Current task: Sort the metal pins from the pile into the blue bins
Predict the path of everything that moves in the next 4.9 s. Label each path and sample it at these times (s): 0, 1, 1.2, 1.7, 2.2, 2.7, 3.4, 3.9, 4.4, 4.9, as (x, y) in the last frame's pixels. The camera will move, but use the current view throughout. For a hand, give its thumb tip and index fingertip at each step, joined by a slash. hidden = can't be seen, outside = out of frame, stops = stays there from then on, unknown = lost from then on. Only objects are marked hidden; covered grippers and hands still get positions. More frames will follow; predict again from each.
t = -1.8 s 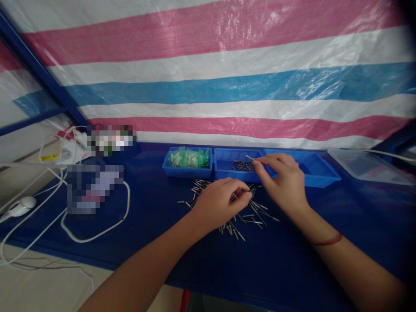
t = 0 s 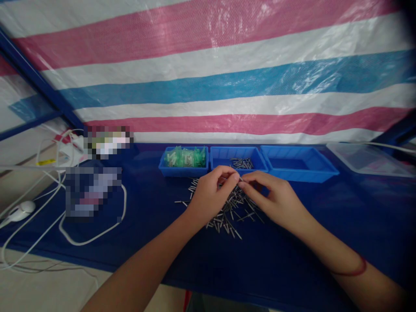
metal pin: (240, 179) (240, 182) (240, 177) (245, 163) hidden hidden hidden hidden hidden hidden
left hand: (238, 178)/(239, 179) (244, 187)/(240, 188) (240, 181)/(237, 184) (236, 189)/(236, 190) (240, 215)/(238, 215) (239, 190)/(239, 192) (237, 185)/(239, 184) (237, 184)/(238, 191) (210, 169)/(213, 162) (214, 172)/(216, 169)
right hand: (242, 186)/(239, 186) (246, 183)/(240, 179) (245, 183)/(240, 181) (249, 167)/(250, 166) (252, 174)/(248, 174) (243, 186)/(242, 196) (240, 188)/(236, 190) (241, 187)/(243, 189) (247, 156)/(246, 156) (270, 160)/(278, 179)

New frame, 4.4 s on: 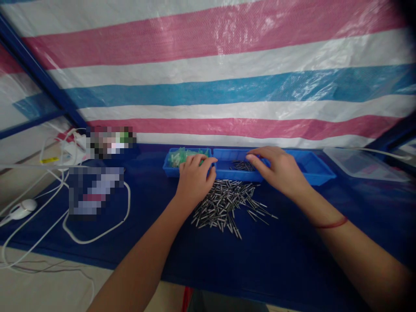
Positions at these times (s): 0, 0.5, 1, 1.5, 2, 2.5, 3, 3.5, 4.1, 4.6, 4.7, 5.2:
left hand: (215, 169)/(217, 163) (218, 173)/(220, 170) (224, 173)/(226, 167) (254, 218)/(253, 215) (252, 213)/(253, 214) (248, 201)/(246, 200) (240, 181)/(239, 176) (243, 181)/(243, 180) (240, 177)/(241, 178) (237, 205)/(243, 205) (236, 208)/(241, 206) (245, 204)/(241, 203)
right hand: (252, 158)/(250, 158) (273, 162)/(280, 180) (263, 194)/(267, 202) (258, 186)/(260, 194) (254, 190)/(256, 196) (254, 191)/(254, 199) (244, 189)/(244, 193) (245, 184)/(243, 192) (251, 173)/(252, 178) (258, 166)/(257, 158) (259, 167)/(257, 161) (257, 172)/(252, 174)

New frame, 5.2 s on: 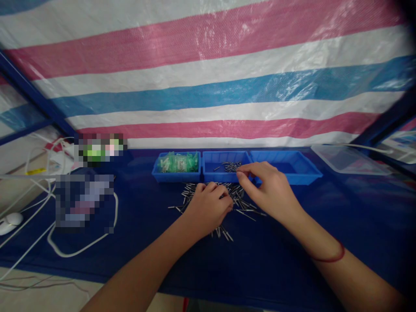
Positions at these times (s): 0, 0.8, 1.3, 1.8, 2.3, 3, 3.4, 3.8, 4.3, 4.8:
metal pin: hidden (229, 185) (227, 180) (233, 161) hidden hidden hidden hidden hidden hidden
left hand: (232, 207)/(229, 207) (227, 185)/(228, 186) (224, 183)/(225, 182) (223, 184)/(226, 179) (233, 213)/(231, 214) (230, 211)/(227, 211) (229, 213)/(226, 212) (224, 183)/(224, 185) (228, 181)/(229, 183) (232, 186)/(231, 189)
right hand: (241, 175)/(238, 177) (223, 193)/(226, 199) (227, 188)/(229, 182) (236, 168)/(235, 167) (239, 174)/(237, 175) (237, 177)/(235, 182) (236, 179)/(234, 183) (229, 184)/(227, 188) (227, 186)/(226, 186) (229, 184)/(227, 184)

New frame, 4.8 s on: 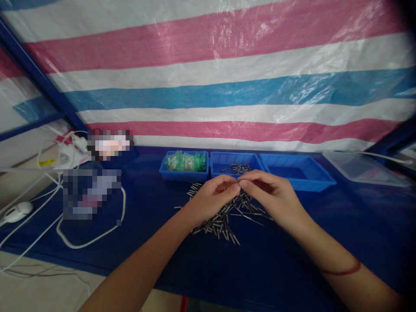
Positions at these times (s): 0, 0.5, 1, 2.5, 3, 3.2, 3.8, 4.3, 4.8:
metal pin: (239, 182) (238, 182) (244, 164) hidden hidden hidden hidden hidden hidden
metal pin: hidden hidden hidden (234, 181) (233, 181) (234, 181) (241, 165) hidden hidden
left hand: (243, 187)/(242, 190) (242, 186)/(237, 188) (244, 200)/(243, 193) (233, 182)/(233, 184) (232, 181)/(232, 181) (232, 183)/(233, 184) (232, 189)/(232, 181) (237, 204)/(241, 202) (249, 209)/(249, 209)
right hand: (240, 185)/(238, 185) (243, 185)/(238, 185) (249, 169)/(248, 170) (235, 187)/(232, 192) (235, 184)/(236, 188) (237, 185)/(236, 182) (243, 169)/(244, 166) (254, 171)/(249, 172) (252, 174)/(246, 176)

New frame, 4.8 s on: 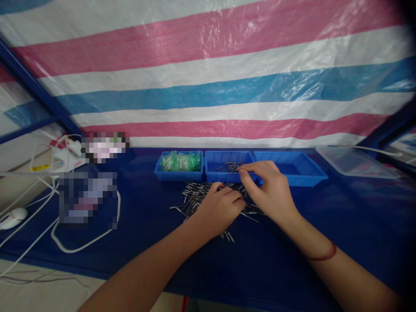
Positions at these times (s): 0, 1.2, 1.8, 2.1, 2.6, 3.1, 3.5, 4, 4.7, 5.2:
metal pin with collar: (250, 218) (251, 222) (261, 238) stops
left hand: (243, 207)/(243, 207) (243, 212)/(243, 210) (234, 184)/(236, 185) (230, 182)/(232, 182) (231, 183)/(230, 180) (229, 180)/(228, 183) (232, 187)/(232, 186) (243, 211)/(239, 211) (231, 183)/(232, 182) (236, 189)/(236, 188)
right hand: (244, 173)/(238, 175) (239, 177)/(235, 182) (237, 180)/(231, 178) (233, 181)/(231, 180) (233, 181)/(233, 179) (233, 182)/(231, 182) (240, 172)/(241, 175) (238, 178)/(236, 181) (232, 181)/(231, 181) (233, 183)/(229, 181)

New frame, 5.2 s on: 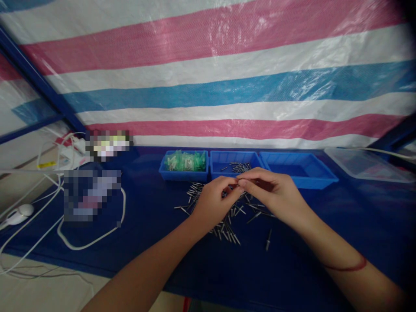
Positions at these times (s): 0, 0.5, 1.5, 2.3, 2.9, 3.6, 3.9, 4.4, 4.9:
left hand: (243, 190)/(243, 188) (238, 183)/(237, 179) (236, 209)/(238, 204) (244, 209)/(242, 207) (236, 189)/(239, 188) (239, 187)/(242, 185) (241, 188)/(240, 187) (231, 178)/(231, 184) (244, 202)/(246, 199)
right hand: (241, 184)/(237, 182) (246, 178)/(242, 179) (250, 175)/(247, 177) (244, 180)/(242, 184) (243, 185)/(238, 187) (241, 182)/(239, 180) (240, 183)/(239, 184) (240, 184)/(236, 186) (251, 169)/(250, 168)

